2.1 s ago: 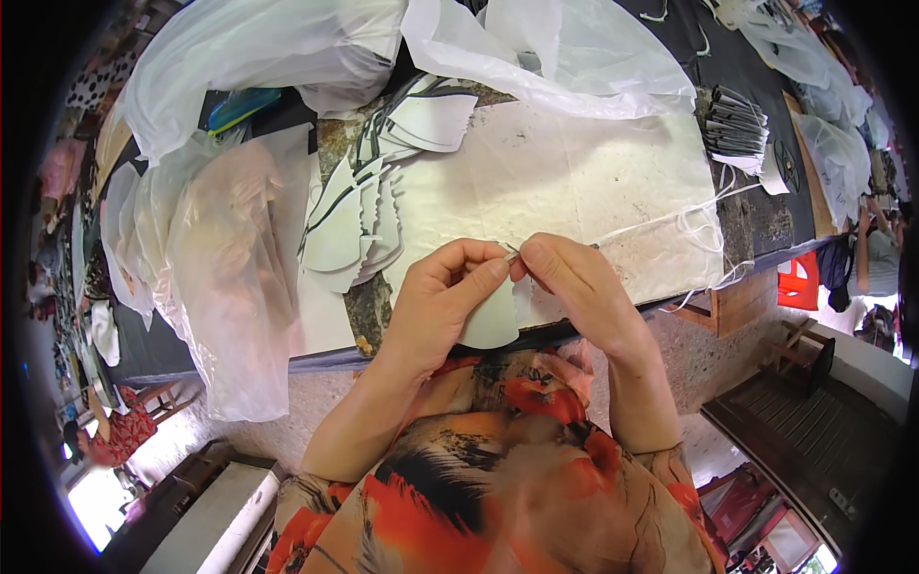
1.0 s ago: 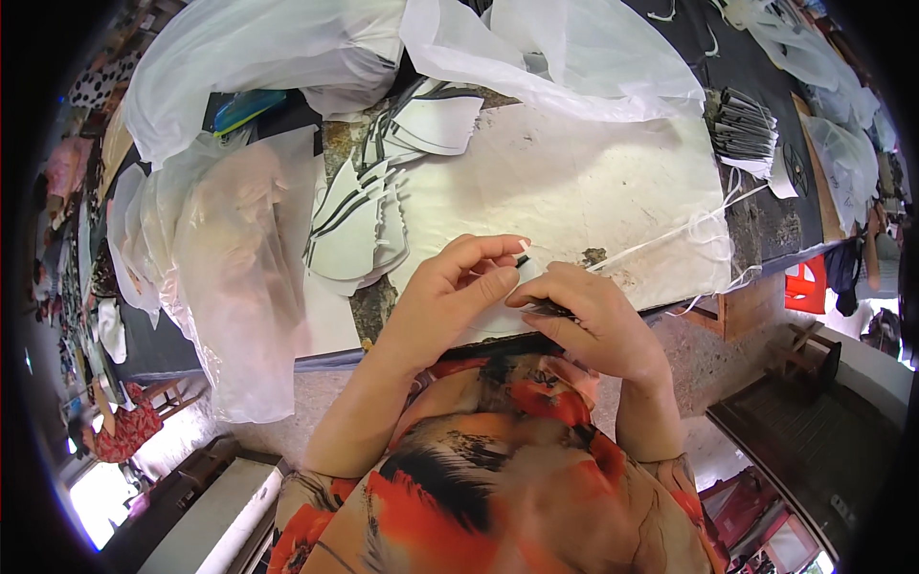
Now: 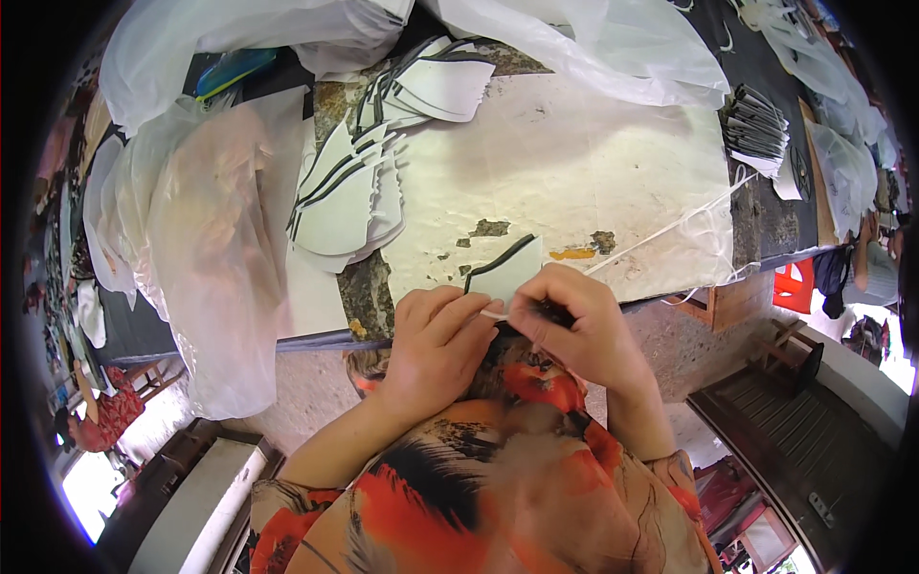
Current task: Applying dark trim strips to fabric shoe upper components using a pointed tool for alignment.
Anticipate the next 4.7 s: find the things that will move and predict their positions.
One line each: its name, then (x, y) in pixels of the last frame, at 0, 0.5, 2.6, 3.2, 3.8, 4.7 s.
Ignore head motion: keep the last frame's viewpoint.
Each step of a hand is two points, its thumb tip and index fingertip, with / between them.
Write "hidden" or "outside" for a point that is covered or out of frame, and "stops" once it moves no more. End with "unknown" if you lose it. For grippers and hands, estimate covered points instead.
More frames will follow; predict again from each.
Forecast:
black thread snips: (551, 311) (511, 277) (505, 269) (541, 253) (550, 236) (553, 221)
white shoe piece with dark trim: (504, 277) (481, 285) (478, 301) (508, 291) (516, 285) (524, 279)
long thin white tape: (678, 222) (666, 220) (669, 218) (672, 217) (669, 206) (670, 203)
left hand: (486, 334)/(494, 312) (485, 336)/(494, 309) (481, 329)/(493, 305) (485, 327)/(499, 290) (487, 325)/(499, 271) (486, 318)/(506, 269)
right hand: (521, 309)/(529, 299) (497, 287)/(505, 278) (499, 282)/(506, 267) (528, 259)/(537, 248) (541, 244)/(551, 231) (540, 230)/(555, 220)

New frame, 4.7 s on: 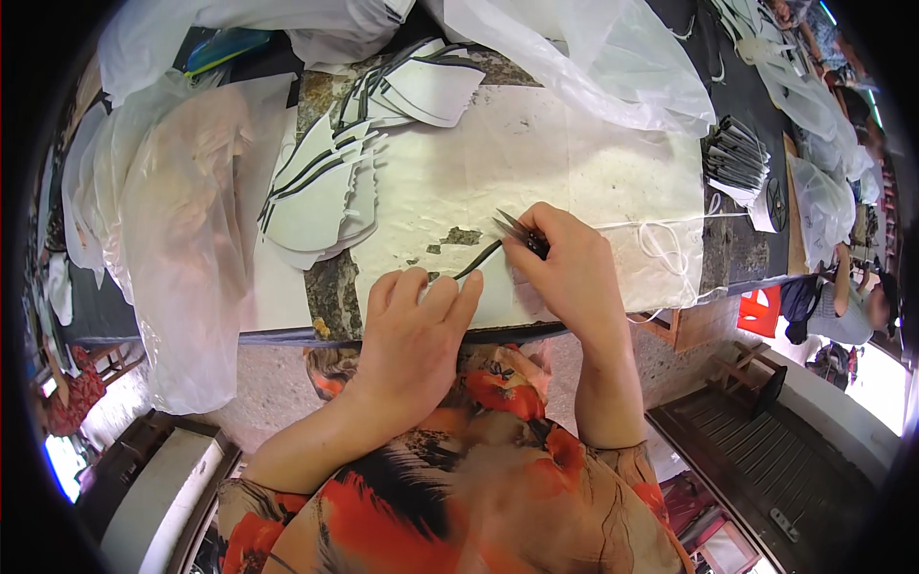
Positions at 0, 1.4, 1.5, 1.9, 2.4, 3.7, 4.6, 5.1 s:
black thread snips: (524, 234) (550, 293) (551, 294) (573, 289) hidden (561, 264) (523, 257) (546, 256)
white shoe piece with dark trim: (491, 290) (484, 339) (483, 335) (464, 339) (450, 338) (305, 180) stops
stack of trimmed white shoe pieces: (425, 89) (425, 89) (425, 89) (425, 89) (425, 89) (425, 89) (454, 118) (501, 152)
long thin white tape: (643, 225) (650, 252) (649, 251) (653, 252) (656, 254) (641, 253) (636, 241) (636, 250)
left hand: (451, 325)/(474, 278) (462, 332)/(465, 319) (467, 336)/(471, 321) (481, 324)/(475, 316) (476, 315)/(492, 293) (388, 275)/(395, 228) (446, 135)/(440, 78) (483, 178)/(499, 131)
right hand: (511, 242)/(527, 233) (523, 313)/(527, 308) (522, 313)/(528, 309) (535, 308)/(526, 286) (530, 308)/(519, 290) (541, 264)/(521, 277) (504, 262)/(494, 264) (525, 257)/(512, 266)

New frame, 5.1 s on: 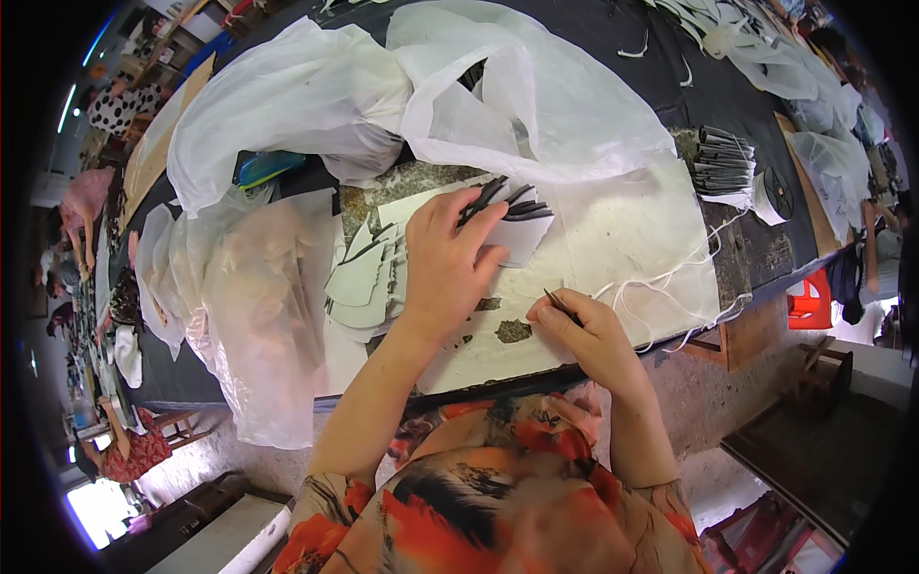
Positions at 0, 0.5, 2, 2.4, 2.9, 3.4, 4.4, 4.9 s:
black thread snips: (561, 307) (555, 355) (541, 328) (533, 324) (532, 322) (513, 329) (524, 324) (553, 320)
white shoe piece with dark trim: hidden (514, 333) (505, 346) (505, 346) (511, 345) (495, 346) (499, 346) (519, 344)
long thin white tape: (639, 284) (639, 289) (623, 301) (622, 300) (632, 300) (626, 304) (626, 300) (637, 297)
left hand: (498, 252)/(500, 212) (502, 317)/(500, 285) (499, 388)/(503, 358) (501, 379)/(505, 352) (502, 377)/(506, 350) (493, 370)/(493, 351) (498, 370)/(502, 352) (501, 367)/(502, 353)
right hand: (542, 311)/(536, 321) (540, 360)/(532, 353) (519, 336)/(527, 332) (515, 327)/(524, 326) (516, 326)/(524, 326) (507, 327)/(514, 326) (516, 325)/(524, 324) (541, 323)/(551, 325)

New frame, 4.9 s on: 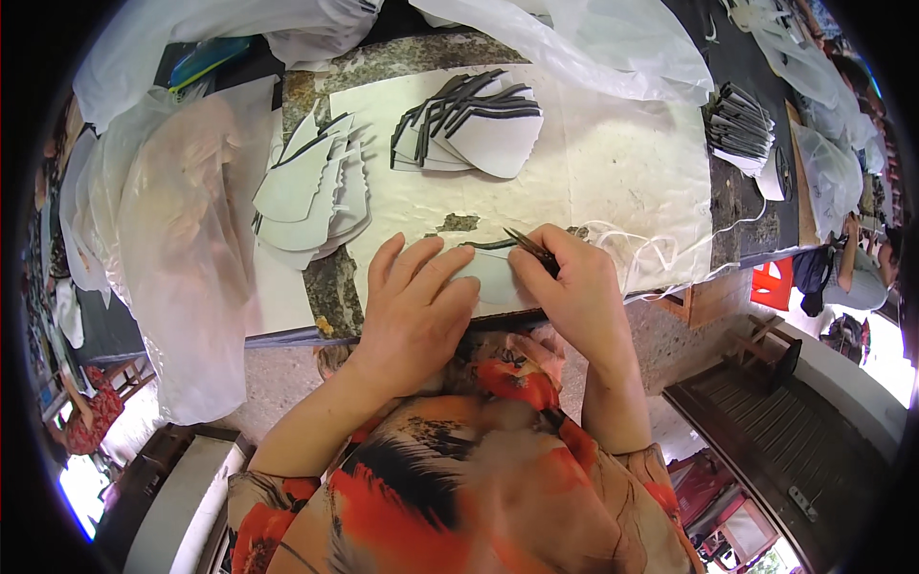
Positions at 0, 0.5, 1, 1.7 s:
black thread snips: (534, 250) (541, 245) (556, 231) (563, 226)
long thin white tape: (638, 240) (641, 235) (653, 231) (662, 235)
left hand: (467, 301)/(471, 285) (468, 300)/(487, 255) (471, 300)/(490, 254) unknown
right hand: (521, 253)/(531, 255) (529, 246)/(539, 246) (540, 234)/(552, 232) (550, 233)/(557, 232)

